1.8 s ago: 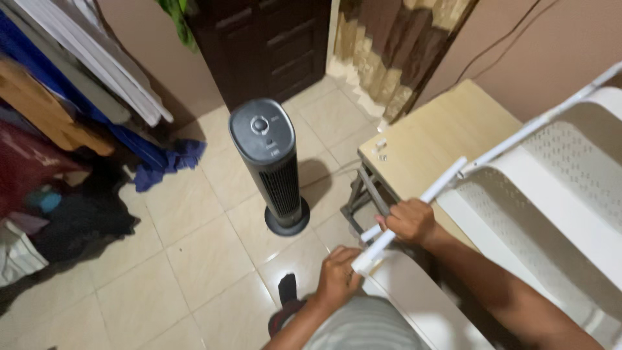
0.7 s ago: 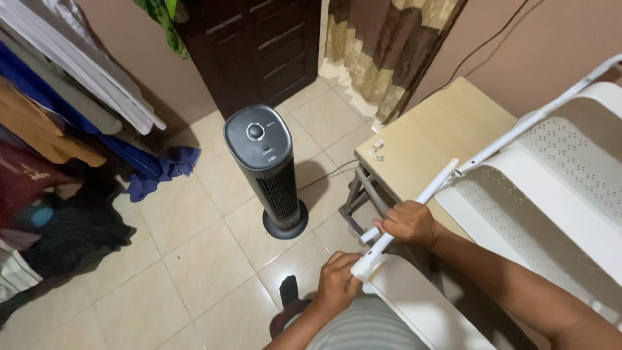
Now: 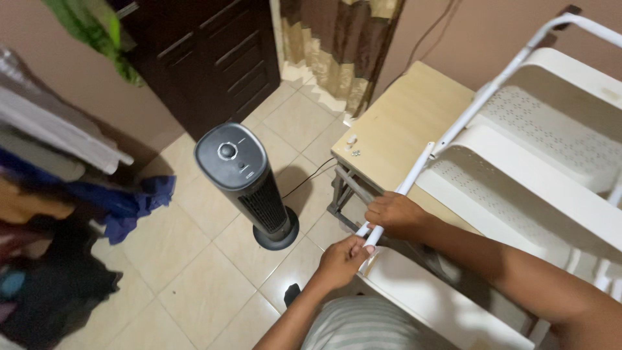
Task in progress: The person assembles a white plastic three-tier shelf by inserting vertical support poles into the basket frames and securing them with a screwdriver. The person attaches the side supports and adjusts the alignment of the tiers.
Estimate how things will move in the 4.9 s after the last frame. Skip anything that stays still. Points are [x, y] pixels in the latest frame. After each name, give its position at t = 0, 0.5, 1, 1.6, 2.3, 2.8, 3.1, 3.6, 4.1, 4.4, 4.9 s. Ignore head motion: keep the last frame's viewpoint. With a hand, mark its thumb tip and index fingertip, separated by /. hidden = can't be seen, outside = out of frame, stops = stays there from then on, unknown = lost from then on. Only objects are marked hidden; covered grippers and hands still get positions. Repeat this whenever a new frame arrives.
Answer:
white three-tier basket shelf: [520, 199] [524, 205] [529, 207] [531, 217] [514, 212] [512, 208] [521, 206] [515, 208] stops
left hand: [370, 251]/[364, 253] [378, 240]/[367, 242] [382, 231]/[375, 235] [399, 201]/[392, 215] [405, 193]/[397, 211] [404, 192]/[396, 211] [412, 193]/[397, 209] [394, 189]/[389, 211] [404, 198]/[393, 213] [396, 189]/[388, 211] [410, 195]/[397, 217]
right hand: [373, 223]/[377, 220] [370, 331]/[367, 325] [349, 253]/[362, 255] [357, 253]/[383, 238] [367, 246]/[367, 257] [370, 248]/[366, 270] [368, 248]/[358, 272] [361, 250]/[361, 262] stops

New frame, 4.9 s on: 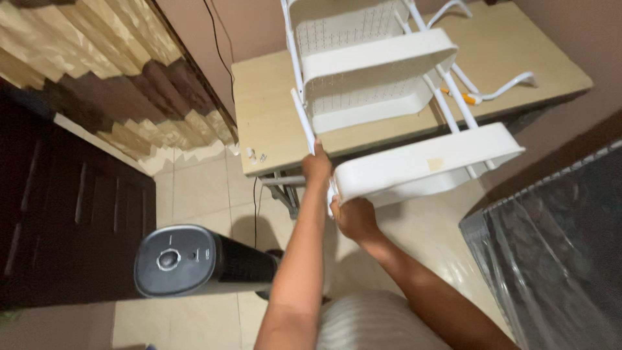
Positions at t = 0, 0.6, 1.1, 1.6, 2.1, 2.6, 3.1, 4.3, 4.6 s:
straight white support pole: [313, 145] [310, 144] [313, 145] [313, 146] [317, 144] [312, 147] [303, 156] [315, 168] [317, 172]
left hand: [319, 140]/[329, 162] [307, 141]/[318, 159] [315, 140]/[320, 162] [308, 142]/[320, 161] [315, 139]/[324, 158] [304, 147]/[318, 164] [298, 153]/[314, 167] [315, 173]/[322, 180] [314, 174]/[325, 181]
right hand: [331, 198]/[338, 207] [331, 200]/[339, 216] [331, 205]/[340, 218] [335, 208]/[343, 222] [337, 207]/[339, 212] [339, 213]/[342, 213] [346, 211]/[350, 220] [331, 209]/[337, 209] [344, 212]/[333, 203]

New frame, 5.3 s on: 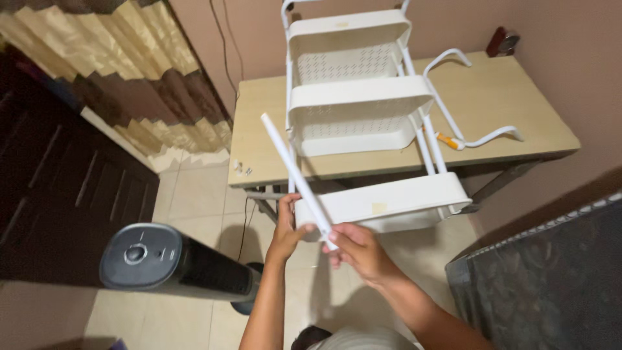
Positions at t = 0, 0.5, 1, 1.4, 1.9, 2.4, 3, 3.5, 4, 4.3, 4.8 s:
white three-tier basket shelf: [358, 115] [361, 113] [366, 106] [366, 109] [365, 112] [371, 107] [362, 118] stops
straight white support pole: [298, 181] [504, 118] [448, 116] [437, 113] [433, 112] [438, 107] [438, 112] stops
left hand: [315, 224]/[301, 193] [326, 230]/[313, 195] [307, 223]/[310, 189] [310, 236]/[306, 199] [307, 241]/[304, 204] [317, 224]/[309, 196] [325, 240]/[311, 213] [319, 242]/[304, 223] [345, 227]/[331, 197] [327, 229]/[320, 200] [314, 239]/[309, 214]
right hand: [336, 235]/[326, 237] [507, 175]/[503, 174] [460, 144]/[466, 145] [445, 135]/[450, 137] [441, 139]/[449, 136] [441, 135]/[445, 135] [438, 188]/[433, 189] [438, 182]/[436, 187] [440, 189]/[435, 188] [441, 187]/[434, 186] [438, 184]/[431, 184]

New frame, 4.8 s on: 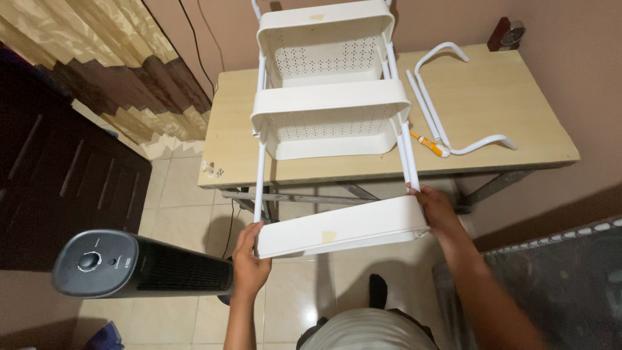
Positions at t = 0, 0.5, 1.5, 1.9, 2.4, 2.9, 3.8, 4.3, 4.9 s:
left hand: [268, 247]/[262, 221] [283, 237]/[277, 198] [266, 244]/[259, 215] [263, 242]/[258, 213] [258, 243]/[258, 216] [344, 235]/[348, 201] [343, 237]/[360, 200] stops
right hand: [411, 189]/[406, 187] [421, 188]/[411, 185] [406, 164]/[404, 174] [406, 160]/[406, 174] [406, 165]/[406, 178] [410, 161]/[407, 175] [402, 177]/[393, 181] [393, 172]/[394, 190] [386, 183]/[390, 188]

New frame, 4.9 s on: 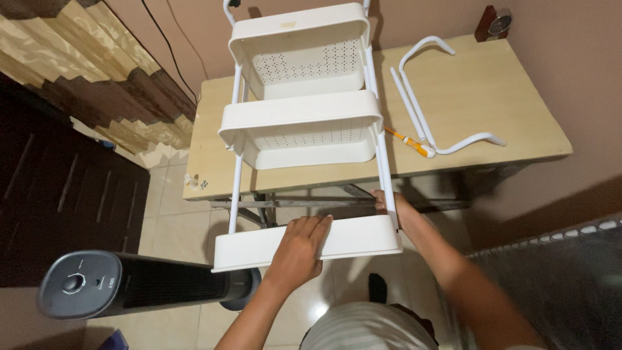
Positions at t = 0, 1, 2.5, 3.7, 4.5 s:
left hand: [315, 255]/[329, 216] [318, 259]/[334, 220] [318, 259]/[332, 219] [319, 259]/[331, 216] [323, 266]/[348, 217]
right hand: [371, 191]/[375, 196] [379, 189]/[376, 200] [372, 187]/[372, 191] [380, 179]/[379, 190] [391, 212]/[383, 210]

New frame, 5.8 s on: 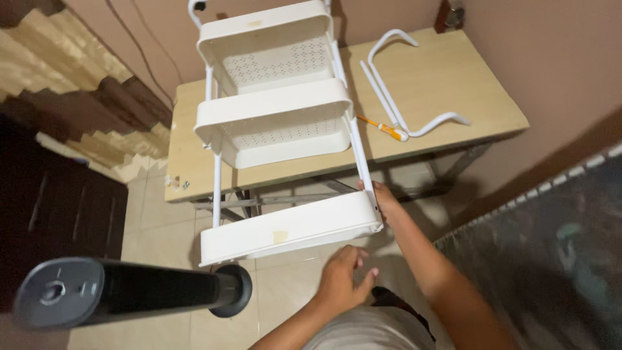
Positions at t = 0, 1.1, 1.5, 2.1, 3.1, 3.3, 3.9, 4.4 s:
left hand: [371, 266]/[362, 252] [355, 225]/[357, 226] [361, 224]/[363, 222] [352, 234]/[347, 221] [374, 218]/[376, 234] [387, 215]/[385, 222] [365, 216]/[368, 229] [364, 215]/[368, 230]
right hand: [361, 184]/[360, 189] [350, 172]/[354, 185] [353, 176]/[354, 183] [354, 181]/[350, 177] [348, 174]/[350, 188] [346, 174]/[347, 191] [354, 170]/[357, 186] [355, 171]/[358, 185]

